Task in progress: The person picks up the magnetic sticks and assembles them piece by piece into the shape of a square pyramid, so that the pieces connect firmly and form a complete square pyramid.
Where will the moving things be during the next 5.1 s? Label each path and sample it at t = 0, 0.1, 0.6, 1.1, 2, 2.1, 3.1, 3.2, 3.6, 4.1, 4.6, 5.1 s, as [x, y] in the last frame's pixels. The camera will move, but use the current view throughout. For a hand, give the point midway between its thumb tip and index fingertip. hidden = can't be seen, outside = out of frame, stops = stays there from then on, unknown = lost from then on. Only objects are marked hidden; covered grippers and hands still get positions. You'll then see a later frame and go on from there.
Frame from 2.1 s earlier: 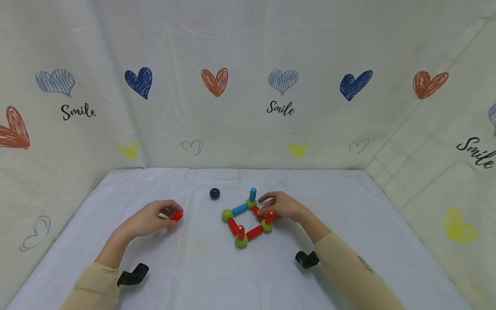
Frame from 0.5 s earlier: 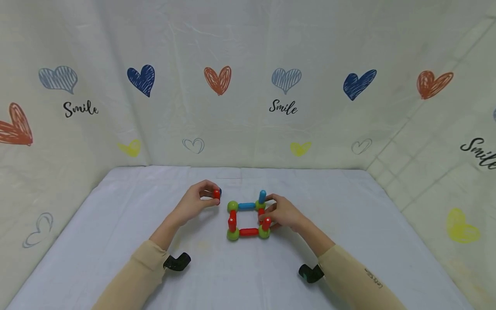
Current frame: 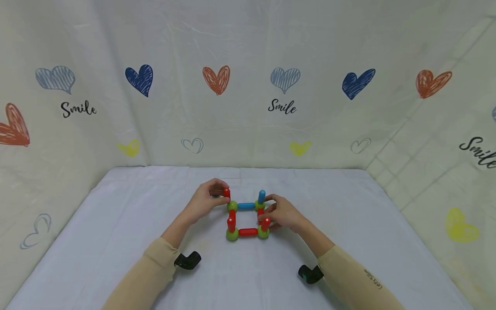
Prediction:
left hand: [235, 194] [237, 194] [240, 195] [236, 196] [238, 223] [239, 224] [243, 218] [244, 218] [247, 218] [248, 217] [250, 216] [239, 204]
right hand: [267, 210] [267, 210] [267, 210] [272, 212] [271, 223] [271, 223] [266, 219] [266, 219] [264, 217] [261, 216] [260, 216] [271, 206]

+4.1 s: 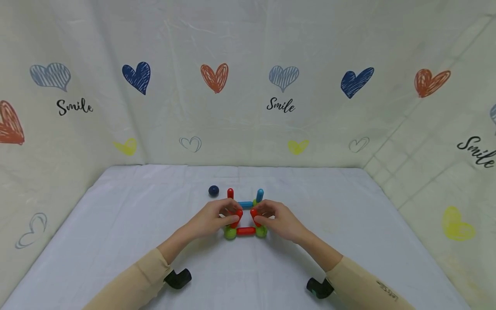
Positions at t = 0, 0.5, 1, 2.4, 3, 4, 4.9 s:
red magnetic stick: [230, 195] [230, 195] [230, 195] [234, 196] [237, 199] stops
left hand: [247, 216] [248, 215] [237, 203] [241, 195] [245, 198] [248, 202] [221, 190]
right hand: [259, 216] [258, 215] [269, 205] [264, 196] [261, 200] [259, 203] [270, 204]

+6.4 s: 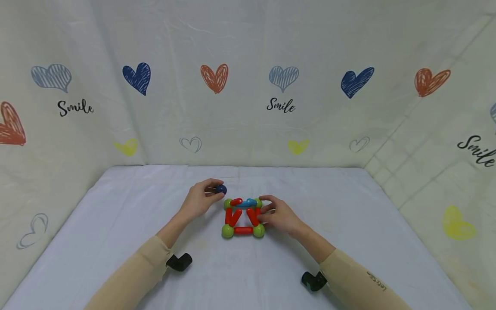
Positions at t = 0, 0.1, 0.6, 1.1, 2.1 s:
dark blue magnetic ball: [222, 190] [222, 190] [233, 194] [241, 198] [241, 204]
left hand: [229, 189] [230, 190] [241, 194] [249, 199] [249, 208]

